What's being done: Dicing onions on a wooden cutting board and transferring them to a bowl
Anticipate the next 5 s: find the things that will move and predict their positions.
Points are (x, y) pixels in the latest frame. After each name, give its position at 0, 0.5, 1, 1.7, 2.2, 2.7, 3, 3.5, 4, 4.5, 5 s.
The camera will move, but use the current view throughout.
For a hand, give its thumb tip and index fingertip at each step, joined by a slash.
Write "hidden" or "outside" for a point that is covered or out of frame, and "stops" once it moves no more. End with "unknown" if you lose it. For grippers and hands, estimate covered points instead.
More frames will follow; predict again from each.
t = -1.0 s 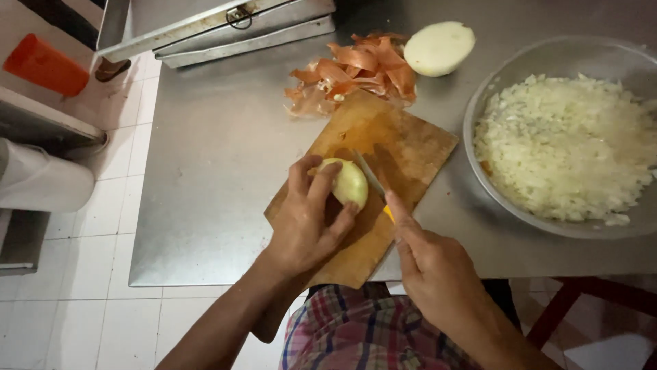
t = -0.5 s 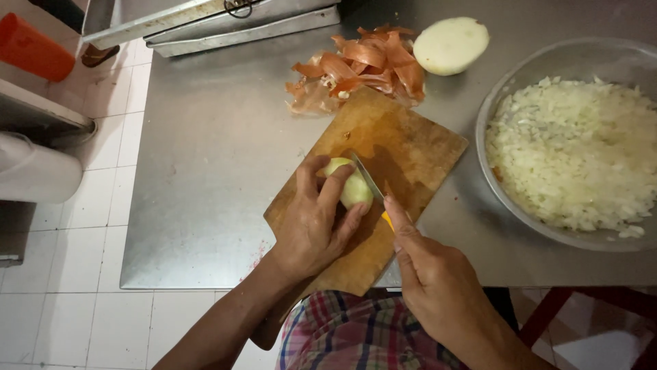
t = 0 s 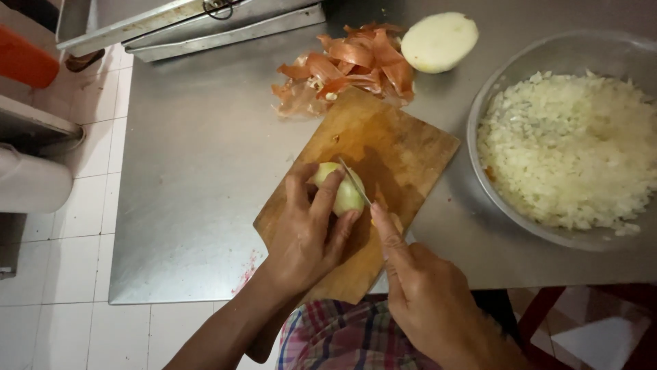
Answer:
yellow-handled knife: (369, 202) (369, 198) (364, 187) (371, 201) (373, 206) (365, 192) (369, 191) (373, 198) (377, 211) (369, 202) (375, 198)
half-moon onion slice: hidden hidden hidden hidden hidden hidden (335, 163) (346, 143) stops
left hand: (356, 212)/(339, 171) (355, 209)/(341, 169) (353, 205)/(338, 163) (356, 210)/(335, 172) (353, 209)/(336, 171) (352, 207)/(335, 170) (348, 201)/(334, 167) (347, 206)/(328, 170) stops
right hand: (392, 268)/(377, 208) (398, 264)/(374, 198) (398, 259)/(374, 187) (397, 259)/(377, 202) (409, 264)/(384, 209) (403, 264)/(373, 196) (403, 262)/(377, 193) (393, 243)/(384, 191) (386, 252)/(404, 251) (399, 258)/(402, 234) (388, 236)/(403, 233)

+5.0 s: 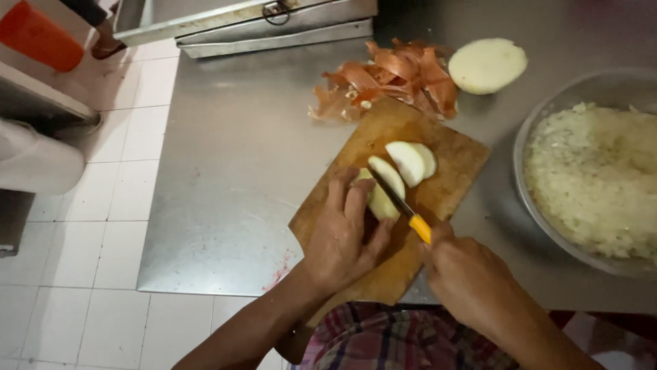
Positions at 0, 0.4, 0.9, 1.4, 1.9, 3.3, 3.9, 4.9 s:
yellow-handled knife: (410, 214) (412, 221) (397, 212) (403, 215) (400, 214) (395, 205) (408, 221) (421, 222)
half-moon onion slice: (388, 176) (402, 163) stops
half-moon onion slice: hidden hidden hidden hidden (381, 187) (384, 176) (403, 167) (403, 167)
left hand: (390, 221)/(373, 182) (393, 221)/(372, 186) (391, 221)/(372, 184) (392, 220)/(371, 185) (390, 218)/(369, 187) (390, 216)/(369, 182) (383, 217)/(365, 182) (372, 222)/(369, 182)
right hand: (422, 252)/(435, 251) (420, 263)/(438, 256) (418, 265)/(422, 255) (442, 268)/(438, 259) (437, 269)/(432, 253) (432, 253)/(429, 249) (416, 265)/(433, 262) (426, 264)/(445, 272)

